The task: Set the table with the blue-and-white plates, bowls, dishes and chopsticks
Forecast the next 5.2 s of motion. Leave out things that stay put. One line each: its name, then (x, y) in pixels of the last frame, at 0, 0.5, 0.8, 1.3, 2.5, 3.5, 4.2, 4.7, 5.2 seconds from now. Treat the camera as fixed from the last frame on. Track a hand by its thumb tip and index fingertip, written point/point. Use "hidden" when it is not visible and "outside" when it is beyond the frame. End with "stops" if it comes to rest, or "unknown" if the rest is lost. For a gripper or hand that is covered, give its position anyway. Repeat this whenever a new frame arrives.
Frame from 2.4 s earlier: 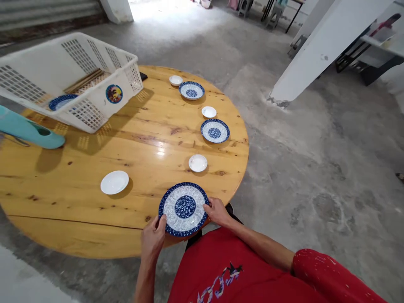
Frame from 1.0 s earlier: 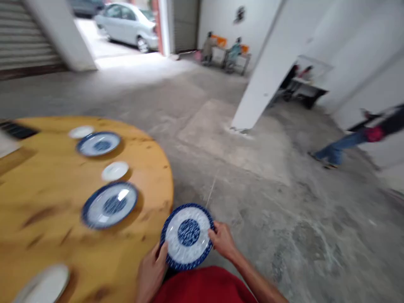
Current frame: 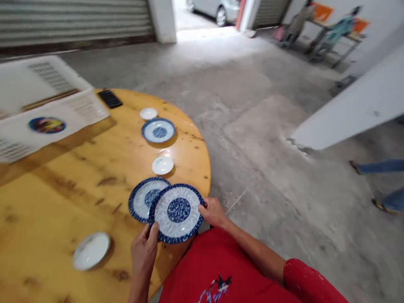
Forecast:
blue-and-white patterned plate: (178, 213) (176, 211) (177, 208) (180, 206) (151, 204) (150, 203) (151, 203) (151, 201) (155, 202)
left hand: (159, 224)/(154, 239) (160, 229)/(163, 240) (159, 224)/(161, 235) (163, 221)/(164, 233) (134, 218)/(141, 225) unknown
right hand: (201, 207)/(204, 211) (195, 199)/(198, 202) (195, 197)/(200, 200) (199, 197)/(203, 200) (169, 190)/(171, 190) (168, 190)/(172, 187) (167, 190)/(172, 188) (170, 190)/(178, 188) (175, 196)/(182, 202)

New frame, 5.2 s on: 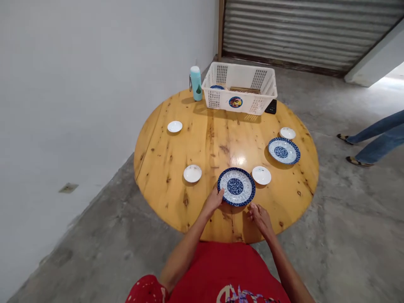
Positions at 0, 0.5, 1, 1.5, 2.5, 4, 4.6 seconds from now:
blue-and-white patterned plate: (236, 187) (235, 184) (234, 183) (239, 208) (335, 214) (282, 148) (282, 148)
left hand: (225, 186)/(225, 186) (220, 185)/(221, 192) (225, 178)/(223, 182) (229, 198)/(228, 200) (321, 208)/(311, 211) (275, 150)/(271, 155) (272, 151)/(268, 155)
right hand: (252, 200)/(249, 209) (249, 201)/(247, 208) (247, 190)/(247, 192) (254, 217)/(251, 217) (360, 222)/(358, 227) unknown

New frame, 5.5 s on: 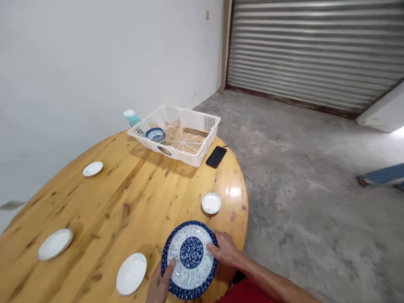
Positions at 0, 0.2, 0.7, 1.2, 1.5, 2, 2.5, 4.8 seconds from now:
blue-and-white patterned plate: (190, 258) (193, 270) (202, 271) (219, 261) (253, 222) (274, 191) (246, 157) (189, 145)
left hand: (174, 259)/(175, 256) (177, 276)/(176, 271) (187, 276)/(185, 264) (203, 263)/(201, 255) (243, 222)/(237, 221) (266, 190)/(257, 191) (238, 160)/(236, 167) (188, 153)/(186, 155)
right hand: (209, 246)/(210, 245) (212, 251)/(213, 251) (222, 255)/(221, 251) (239, 248)/(241, 249) (268, 212)/(266, 215) (283, 182)/(280, 185) (254, 150)/(252, 155) (186, 136)/(186, 138)

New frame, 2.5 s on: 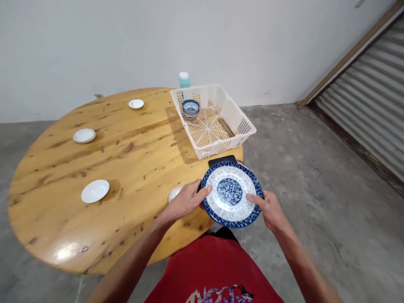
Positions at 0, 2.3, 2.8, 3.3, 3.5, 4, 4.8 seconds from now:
blue-and-white patterned plate: (231, 194) (208, 136) stops
left hand: (213, 190)/(210, 194) (202, 141)/(200, 143) unknown
right hand: (247, 195)/(244, 196) (212, 125)/(212, 128) unknown

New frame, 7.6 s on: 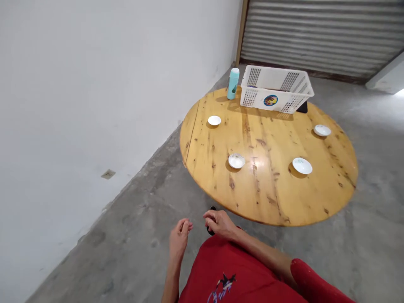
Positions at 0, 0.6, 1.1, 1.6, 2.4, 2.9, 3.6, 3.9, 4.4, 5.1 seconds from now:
small white dish: (214, 120) (214, 120) (214, 120) (215, 123) (236, 157) (237, 159) (230, 172) (235, 180) (232, 193) (289, 228)
left hand: (188, 220)/(189, 222) (189, 150)/(191, 153) (206, 121)/(206, 124) (210, 123)/(210, 125) (231, 153)/(229, 156) (233, 155)/(230, 156) (227, 168)/(222, 170) (232, 176)/(230, 180) (228, 187)/(227, 190) (281, 220)/(278, 223)
right hand: (209, 222)/(202, 222) (216, 178)/(213, 178) (211, 167)/(212, 173) (215, 169)/(215, 170) (242, 167)/(240, 168) (240, 166)/(238, 168) (234, 180)/(232, 181) (240, 188)/(240, 189) (236, 203)/(235, 203) (297, 241)/(292, 238)

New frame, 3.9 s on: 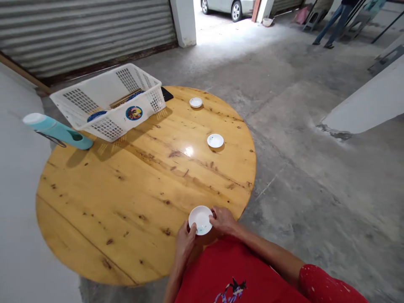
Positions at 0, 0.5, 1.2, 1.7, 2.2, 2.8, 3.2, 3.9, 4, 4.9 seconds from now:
small white dish: (201, 220) (212, 233) (258, 194) (279, 172) (244, 145) (215, 138) stops
left hand: (195, 223)/(197, 225) (204, 235)/(206, 236) (251, 196)/(252, 199) (273, 174)/(273, 176) (240, 148)/(240, 149) (214, 142)/(211, 145) (211, 144)/(208, 148) (213, 144)/(212, 149) (213, 144)/(211, 150) (215, 143)/(214, 147)
right hand: (211, 216)/(210, 214) (223, 232)/(223, 232) (268, 195)/(264, 195) (286, 170)/(281, 172) (249, 140)/(247, 144) (220, 134)/(219, 136) (217, 135)/(213, 136) (215, 133)/(214, 137) (214, 133)/(215, 138) (205, 111)/(204, 114)

